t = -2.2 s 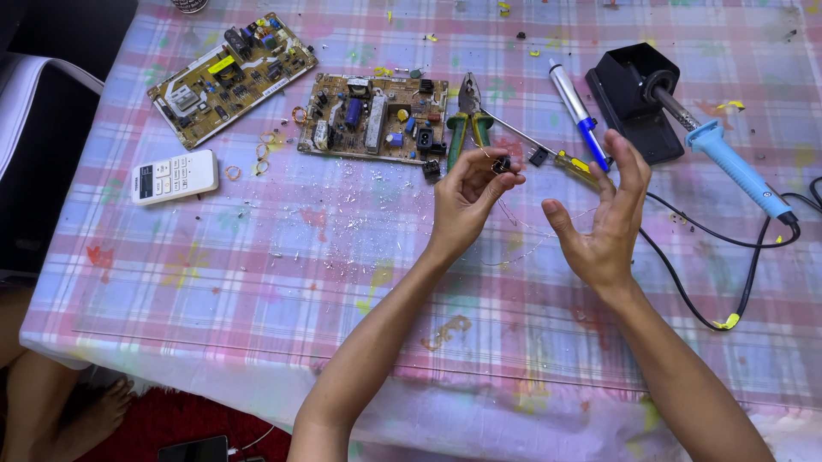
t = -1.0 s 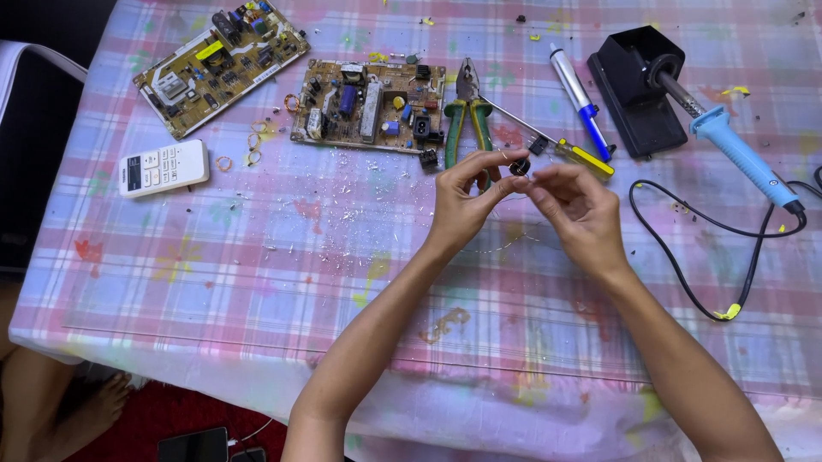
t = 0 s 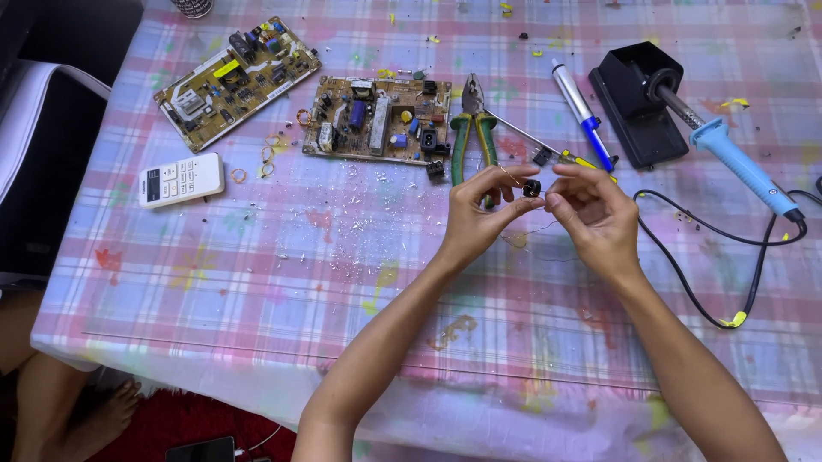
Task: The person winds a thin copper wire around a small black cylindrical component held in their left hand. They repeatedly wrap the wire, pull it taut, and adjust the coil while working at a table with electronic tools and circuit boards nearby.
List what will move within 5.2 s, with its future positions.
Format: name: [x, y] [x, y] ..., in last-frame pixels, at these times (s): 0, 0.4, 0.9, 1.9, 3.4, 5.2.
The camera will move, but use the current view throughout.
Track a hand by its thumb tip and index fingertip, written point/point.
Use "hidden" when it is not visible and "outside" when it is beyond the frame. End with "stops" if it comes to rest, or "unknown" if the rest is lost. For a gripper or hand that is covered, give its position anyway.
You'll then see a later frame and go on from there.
small black cylindrical component: [530, 187] [524, 187] [525, 187] [523, 185] [484, 156] [509, 163]
thin copper wire: [539, 228] [527, 206] [530, 209] [520, 215] [592, 192] [649, 181]
left hand: [543, 203]/[535, 175] [532, 194]/[530, 175] [526, 188]/[527, 178] [521, 186]/[521, 176] [493, 163]/[481, 150] [515, 173]/[515, 159]
right hand: [552, 195]/[556, 168] [552, 189]/[557, 176] [525, 216]/[532, 214] [529, 234]/[521, 218] [755, 185]/[711, 181] unknown

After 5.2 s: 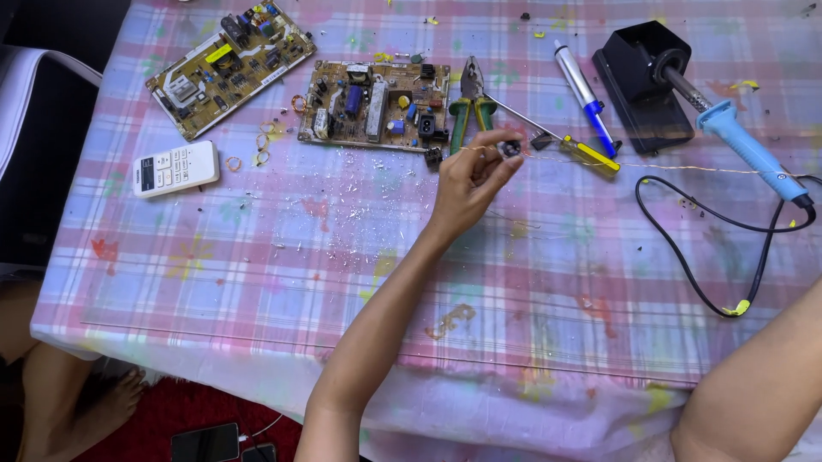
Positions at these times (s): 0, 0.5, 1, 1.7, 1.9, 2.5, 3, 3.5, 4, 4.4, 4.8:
small black cylindrical component: [511, 148] [533, 168] [472, 130] [516, 156] [518, 157] [525, 158] [514, 153] [530, 163] [537, 169] [544, 179] [539, 171]
thin copper wire: [655, 166] [549, 177] [626, 123] [551, 259] [543, 278] [527, 194] [546, 149] [504, 164] [512, 272] [421, 227] [421, 227]
left hand: [517, 158]/[517, 143] [536, 177]/[539, 157] [483, 139]/[476, 120] [523, 166]/[520, 141] [524, 162]/[523, 144] [531, 163]/[533, 143] [521, 162]/[514, 143] [537, 170]/[537, 150] [542, 180]/[538, 154] [549, 188]/[545, 164] [546, 183]/[539, 153]

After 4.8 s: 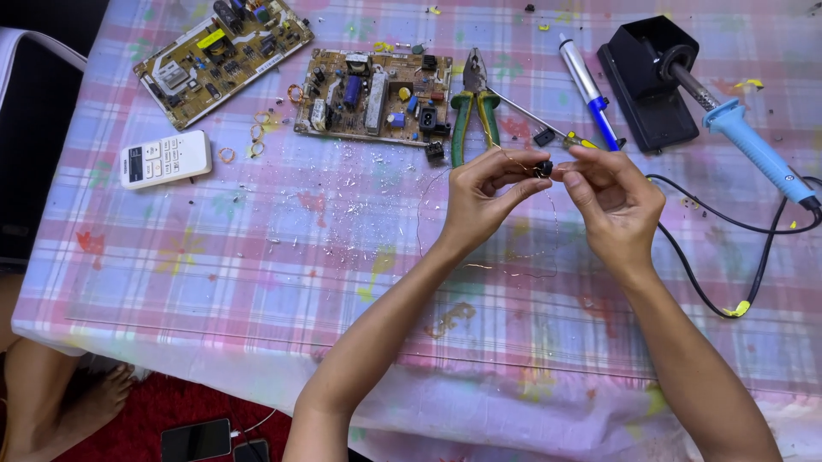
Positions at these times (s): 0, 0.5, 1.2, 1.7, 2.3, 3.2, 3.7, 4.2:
small black cylindrical component: [543, 168] [540, 168] [538, 169] [518, 152] [520, 150] [500, 139] [494, 135] [476, 133]
thin copper wire: [420, 225] [507, 172] [545, 215] [526, 200] [541, 184] [611, 161] [654, 158] [611, 174]
left hand: [549, 181]/[544, 150] [543, 173]/[543, 152] [534, 169]/[541, 160] [516, 153]/[521, 140] [520, 153]/[530, 151] [506, 147]/[504, 135] [505, 143]/[497, 129] [486, 141]/[480, 120]
right hand: [569, 173]/[573, 150] [568, 166]/[564, 156] [548, 194]/[551, 193] [543, 226]/[543, 213] [540, 217]/[541, 223] [755, 257]/[772, 248] unknown

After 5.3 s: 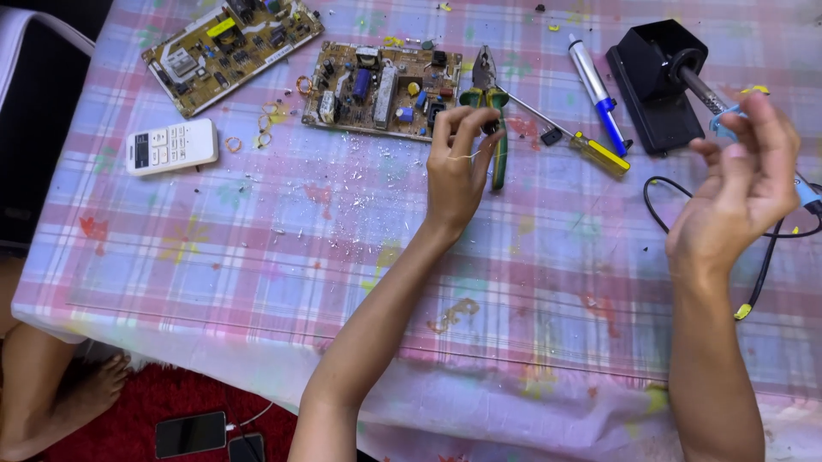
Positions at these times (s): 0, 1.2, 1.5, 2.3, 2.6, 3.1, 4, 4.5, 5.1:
small black cylindrical component: [491, 126] [545, 165] [548, 172] [544, 162] [536, 154] [539, 166] [542, 169] [530, 155] [515, 144]
thin copper wire: [591, 139] [534, 262] [539, 262] [543, 272] [549, 252] [543, 238] [553, 189] [552, 176] [552, 168]
left hand: [494, 131]/[495, 112] [553, 180]/[549, 151] [553, 184]/[550, 160] [550, 172]/[549, 144] [545, 167]/[538, 142] [551, 173]/[545, 155] [549, 174]/[547, 162] [537, 156]/[537, 149] [524, 151]/[519, 136]
right hand: [742, 140]/[764, 101] [568, 170]/[562, 170] [563, 172]/[578, 152] [552, 178]/[556, 163] [550, 186]/[556, 166] [568, 165]/[568, 157] [551, 199]/[552, 204] [561, 189]/[563, 197] [573, 192]/[570, 189]

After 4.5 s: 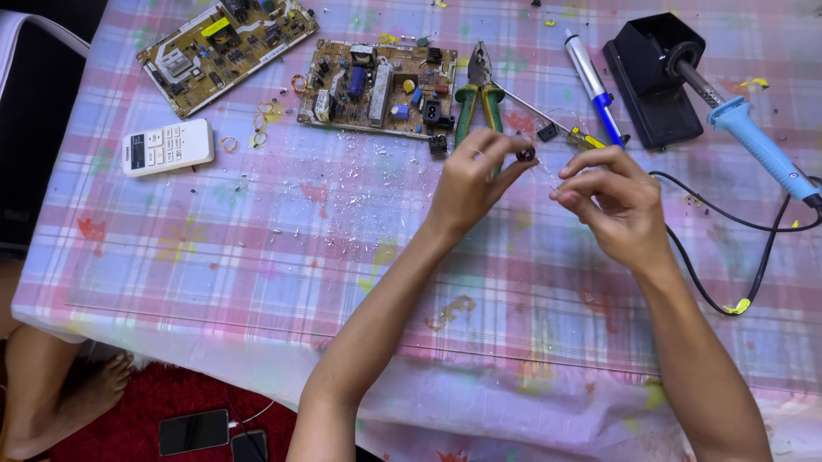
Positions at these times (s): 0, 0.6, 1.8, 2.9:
small black cylindrical component: [525, 153] [511, 141] [517, 147] [540, 173]
thin copper wire: [547, 173] [548, 165] [556, 163] [619, 205]
left hand: [532, 154]/[532, 146] [520, 149]/[514, 134] [526, 154]/[518, 137] [535, 165]/[534, 191]
right hand: [556, 186]/[559, 194] [569, 189]/[566, 186] [593, 175]/[589, 178] [732, 161]/[790, 107]

